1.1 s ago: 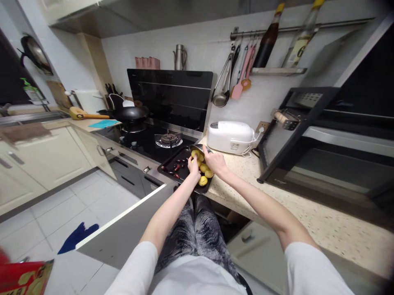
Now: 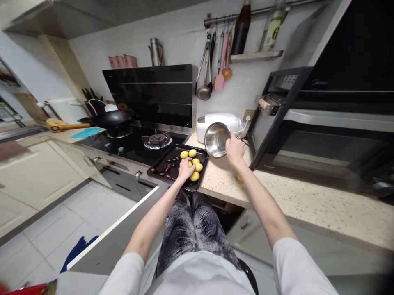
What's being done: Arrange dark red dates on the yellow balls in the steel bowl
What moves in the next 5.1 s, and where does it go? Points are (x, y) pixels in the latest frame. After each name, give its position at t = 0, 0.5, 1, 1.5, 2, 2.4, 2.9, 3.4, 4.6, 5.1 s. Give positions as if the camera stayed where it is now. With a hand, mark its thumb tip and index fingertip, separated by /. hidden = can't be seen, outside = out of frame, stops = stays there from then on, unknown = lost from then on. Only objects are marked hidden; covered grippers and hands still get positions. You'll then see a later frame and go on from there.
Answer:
steel bowl: (217, 139) (227, 175) (224, 181) stops
yellow ball: (239, 178) (246, 180) (253, 183) (225, 157) (215, 167) (225, 177) (225, 181) (222, 178) stops
yellow ball: (195, 176) (195, 176) (195, 176) (195, 176) (196, 176) (196, 177) (195, 175) (203, 185) (215, 180) (214, 181)
left hand: (194, 166)/(193, 161) (205, 170)/(206, 163) (221, 197)/(222, 192) (205, 194)/(214, 182) (197, 184)/(200, 176) (196, 183)/(198, 174) (197, 179)/(196, 173) (206, 189)/(207, 179) (216, 186)/(225, 175) (223, 178)/(227, 177)
right hand: (231, 140)/(234, 134) (242, 176)/(241, 181) (251, 178)/(250, 177) (225, 156)/(225, 155) (217, 171)/(211, 164) (227, 180)/(223, 175) (228, 180)/(226, 175) (232, 200)/(226, 200) (233, 217)/(225, 215) (245, 214)/(239, 210)

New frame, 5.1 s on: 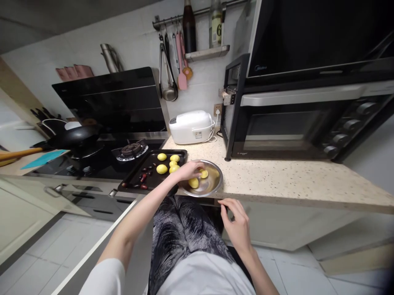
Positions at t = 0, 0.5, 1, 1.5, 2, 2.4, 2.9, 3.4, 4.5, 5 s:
yellow ball: (162, 169) (162, 169) (162, 169) (172, 165) (165, 168) (202, 187) (211, 177) (209, 176) (208, 173) (208, 173)
yellow ball: (174, 169) (174, 169) (174, 169) (174, 169) (174, 169) (174, 169) (174, 169) (174, 169) (192, 187) (208, 182)
left hand: (201, 174)/(205, 172) (201, 176)/(206, 174) (195, 176)/(201, 168) (178, 167)/(180, 161) (168, 171)/(169, 163) (203, 191)/(202, 178) (200, 196)/(200, 186) (198, 195)/(199, 186) (193, 192)/(190, 182) (202, 199)/(203, 186)
right hand: (224, 205)/(217, 203) (213, 198)/(207, 186) (212, 198)/(207, 187) (213, 199)/(207, 188) (212, 199)/(208, 188) (200, 191)/(201, 179) (209, 177)/(209, 174) (210, 176)/(206, 171) (200, 191)/(199, 180) (208, 184)/(206, 176)

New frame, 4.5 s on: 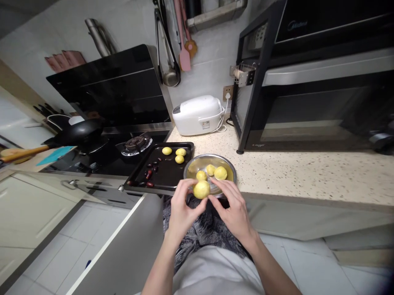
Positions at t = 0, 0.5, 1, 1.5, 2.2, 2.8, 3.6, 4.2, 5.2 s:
yellow ball: (201, 189) (219, 180) (216, 184) stops
yellow ball: (179, 159) (179, 159) (179, 159) (179, 159) (176, 162) (195, 178) (203, 180) (203, 178) (204, 182)
left hand: (202, 195)/(199, 184) (213, 201)/(213, 187) (215, 202)/(216, 187) (190, 182)/(197, 170) (175, 167)/(178, 161) (197, 181)/(197, 174) (200, 184)/(200, 178) (201, 183)/(202, 173) (181, 159)/(187, 149)
right hand: (211, 194)/(209, 181) (218, 183)/(217, 174) (217, 184)/(213, 180) (215, 187)/(211, 185) (214, 193)/(210, 188) stops

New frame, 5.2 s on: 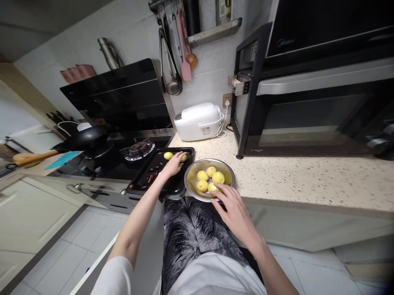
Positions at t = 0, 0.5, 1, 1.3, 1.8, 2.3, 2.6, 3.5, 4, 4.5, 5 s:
yellow ball: (183, 157) (183, 160) (199, 177) (203, 188) stops
yellow ball: (168, 156) (168, 156) (168, 156) (168, 156) (168, 156) (168, 156) (168, 156) (168, 156) (170, 155) (176, 155) (208, 176)
left hand: (181, 164)/(187, 154) (181, 165)/(186, 159) (201, 184)/(202, 173) (205, 195)/(207, 184) (208, 196)/(209, 176) (211, 197)/(211, 177) (207, 192)/(207, 181) (203, 184)/(204, 179) (170, 161)/(173, 152) (178, 159)/(179, 153) (212, 181)/(212, 172)
right hand: (213, 199)/(209, 194) (213, 199)/(209, 194) (212, 198)/(209, 193) (210, 201)/(206, 193) (213, 199)/(210, 193) (215, 197)/(210, 194) (220, 194)/(215, 191) (217, 198)/(213, 190) stops

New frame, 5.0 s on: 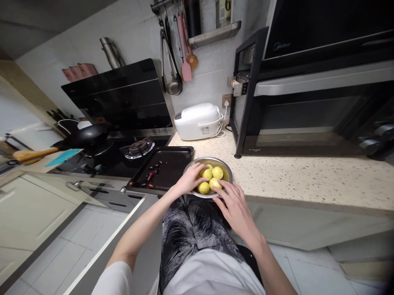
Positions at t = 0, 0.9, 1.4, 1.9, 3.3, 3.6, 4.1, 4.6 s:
handful of dark red dates: (151, 175) (149, 173) (150, 175) (155, 170) (167, 173) (163, 163) (187, 195) (185, 212)
left hand: (210, 179)/(211, 170) (154, 178)/(150, 170) (158, 180)/(150, 173) (163, 171)/(156, 162) (170, 176)/(171, 170) (169, 167)/(168, 159) (199, 198)/(199, 188) (194, 194)/(202, 197)
right hand: (215, 197)/(211, 188) (215, 199)/(212, 189) (215, 198)/(212, 189) (214, 199)/(211, 188) (213, 198)/(211, 189) (214, 196)/(211, 187) (204, 199)/(194, 190) (201, 200)/(197, 195)

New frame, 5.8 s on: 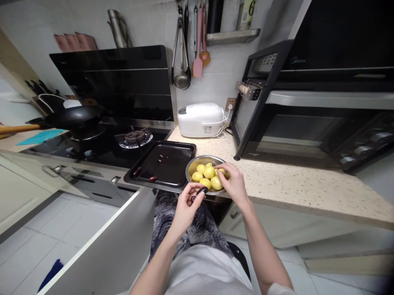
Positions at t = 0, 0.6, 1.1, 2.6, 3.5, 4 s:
handful of dark red dates: (195, 197) (192, 201) (193, 200) (188, 198) stops
dark red date: (204, 190) (219, 176) stops
dark red date: hidden hidden hidden (204, 187) (213, 180) (213, 180)
left hand: (206, 192)/(203, 188) (205, 193)/(202, 189) (205, 193)/(204, 192) (186, 186)/(191, 186) (188, 193)/(186, 185) (190, 198)/(185, 185)
right hand: (218, 171)/(214, 171) (221, 179)/(219, 176) (222, 177)/(220, 175) (211, 194)/(204, 189) (194, 204)/(191, 205) (192, 209)/(188, 206)

